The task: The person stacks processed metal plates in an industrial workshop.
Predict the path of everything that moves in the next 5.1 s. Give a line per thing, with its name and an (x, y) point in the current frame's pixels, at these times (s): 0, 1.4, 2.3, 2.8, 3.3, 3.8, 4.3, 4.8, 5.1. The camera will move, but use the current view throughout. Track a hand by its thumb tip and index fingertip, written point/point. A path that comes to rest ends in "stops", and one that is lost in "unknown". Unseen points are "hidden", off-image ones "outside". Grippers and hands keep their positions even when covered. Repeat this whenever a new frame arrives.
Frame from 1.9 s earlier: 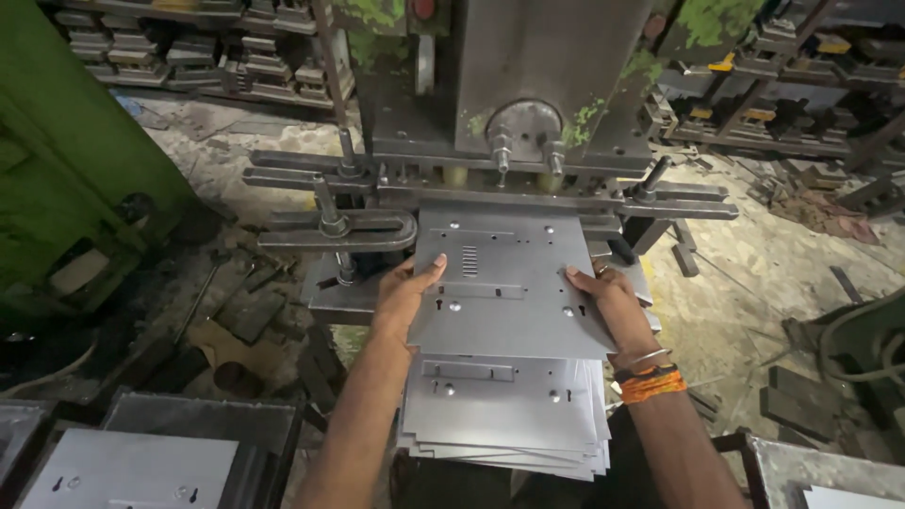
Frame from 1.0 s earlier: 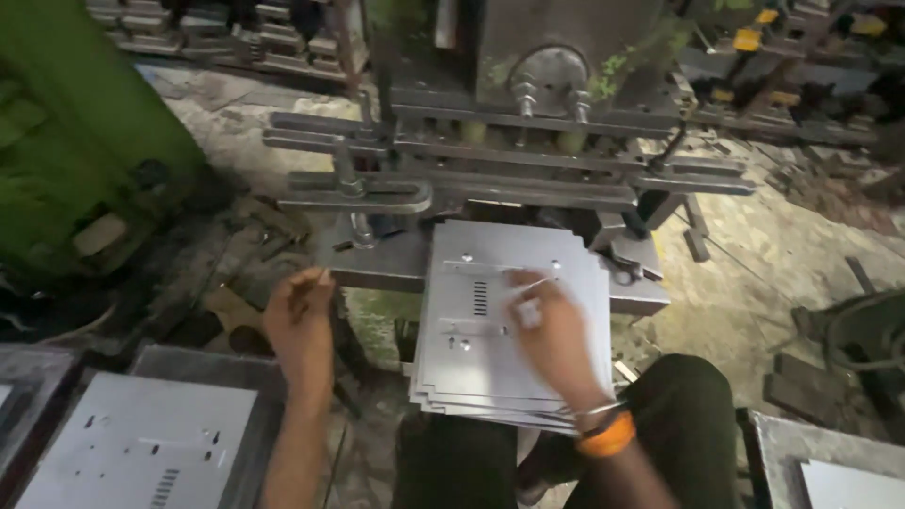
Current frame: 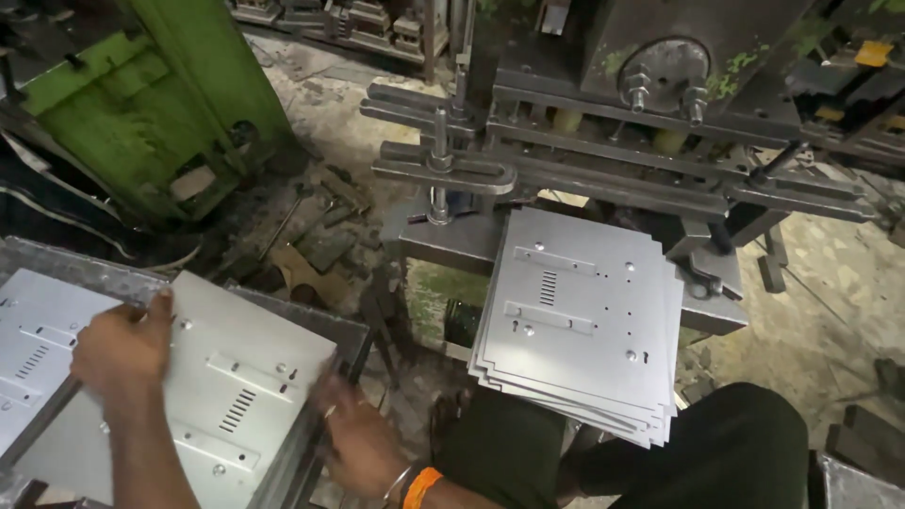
perforated metal plate: (223, 399) (612, 243) (593, 247) (598, 301) (622, 332) (613, 253) (596, 247) (595, 254) (595, 256)
left hand: (170, 295)/(136, 317) (550, 218)/(545, 210) (528, 208)/(526, 206) (493, 246)/(563, 251) (569, 319)/(572, 301) (544, 228)/(559, 234) (523, 218)/(541, 221) (522, 217)/(533, 218) (513, 215)/(527, 217)
right hand: (329, 460)/(310, 394) (680, 255)/(667, 246) (665, 249)/(658, 243) (653, 278)/(659, 255) (622, 297)/(647, 227) (685, 251)/(674, 247) (669, 244)/(659, 241) (665, 246)/(656, 243) (663, 257)/(665, 242)

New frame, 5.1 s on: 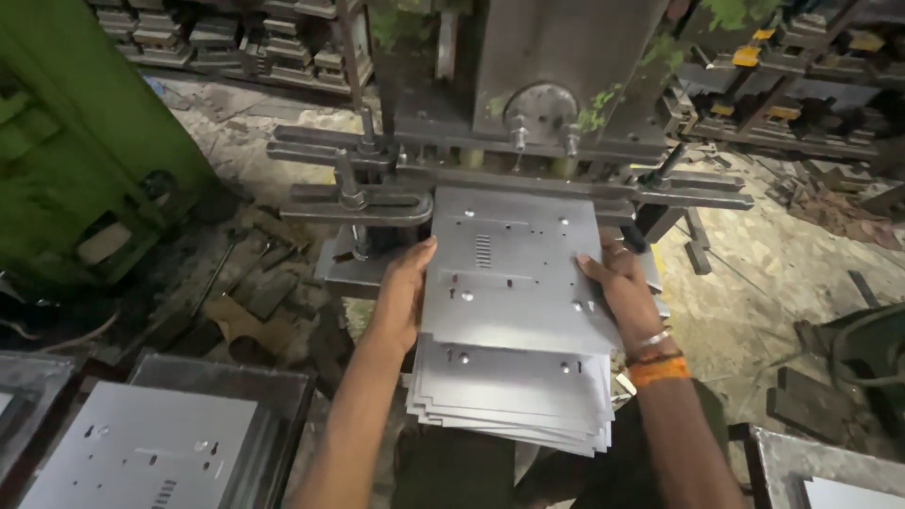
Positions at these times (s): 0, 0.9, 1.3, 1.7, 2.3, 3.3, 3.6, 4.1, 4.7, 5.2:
perforated metal plate: (518, 270) (515, 370) stops
perforated metal plate: (149, 452) (153, 489) (138, 488) (203, 473) (472, 329) (519, 247) (520, 250) (528, 262) (551, 326) (540, 258)
left hand: (427, 242)/(444, 242) (122, 386)/(80, 412) (54, 385)/(38, 423) (119, 373)/(129, 403) (365, 319)/(394, 300) (461, 231)/(459, 227) (462, 232)/(460, 230) (447, 236)/(465, 239) (475, 315)/(499, 313) (469, 268)/(486, 265)
right hand: (581, 263)/(582, 247) outside/(227, 468) outside/(242, 456) (266, 494)/(268, 481) (561, 314)/(555, 293) (587, 246)/(579, 248) (586, 245)/(579, 242) (578, 263)/(585, 247) (507, 329)/(499, 242) (618, 263)/(609, 255)

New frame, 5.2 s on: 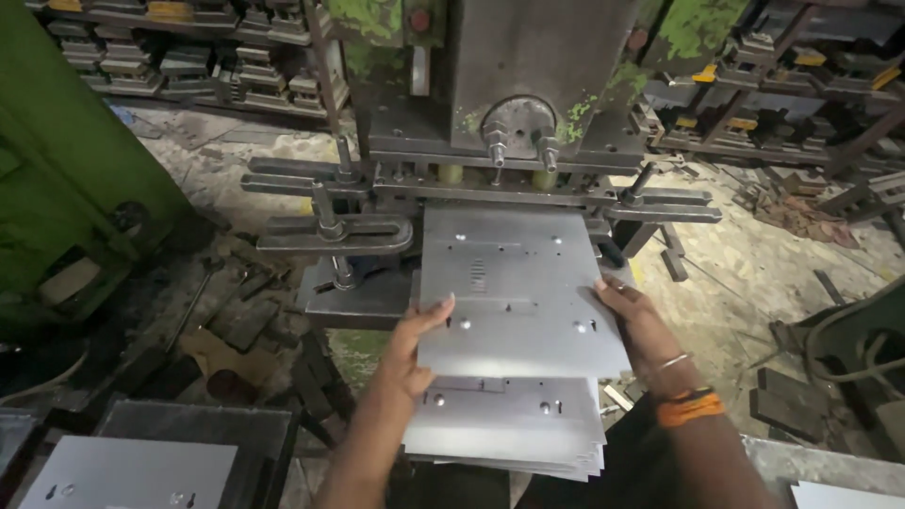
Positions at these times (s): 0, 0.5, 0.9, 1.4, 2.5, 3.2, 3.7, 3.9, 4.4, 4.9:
perforated metal plate: (515, 293) (501, 283) (500, 289) (502, 297) (509, 367) hidden hidden hidden hidden hidden
stack of metal plates: (503, 426) (503, 426) (503, 426) (503, 426) (511, 368) (529, 380) (541, 400) (546, 406) (556, 414) (554, 411)
left hand: (447, 301)/(465, 297) (442, 294)/(445, 275) (441, 294)/(441, 273) (441, 305)/(436, 285) (457, 332)/(416, 295) (503, 347)/(450, 288) (523, 355)/(485, 288) (530, 363)/(498, 288) (536, 363)/(516, 295) (518, 339)/(486, 283)
right hand: (597, 287)/(588, 278) (572, 279)/(563, 272) (571, 281)/(563, 275) (573, 295)/(565, 286) (573, 341)/(585, 322) (598, 369)/(596, 351) (623, 377)/(604, 376) (625, 393)/(610, 389) (633, 402)/(628, 389) (630, 399)/(632, 387)

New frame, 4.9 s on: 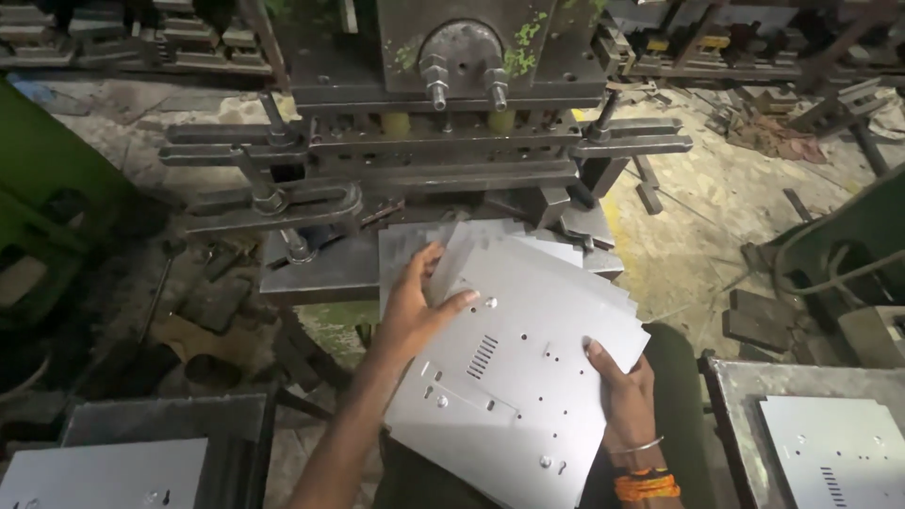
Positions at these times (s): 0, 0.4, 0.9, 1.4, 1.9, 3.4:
stack of metal plates: (515, 370) (514, 367) (514, 366) (512, 357) (511, 265) (499, 314)
left hand: (474, 301)/(437, 245) (472, 285)/(449, 267) (474, 291)/(455, 269) (486, 272)/(452, 268) (434, 206)/(399, 185) (340, 297)/(356, 269)
right hand: (592, 347)/(595, 333) (596, 345)/(596, 333) (594, 332)/(588, 326) (591, 328)/(592, 324) (597, 247)/(628, 233) (585, 316)/(608, 286)

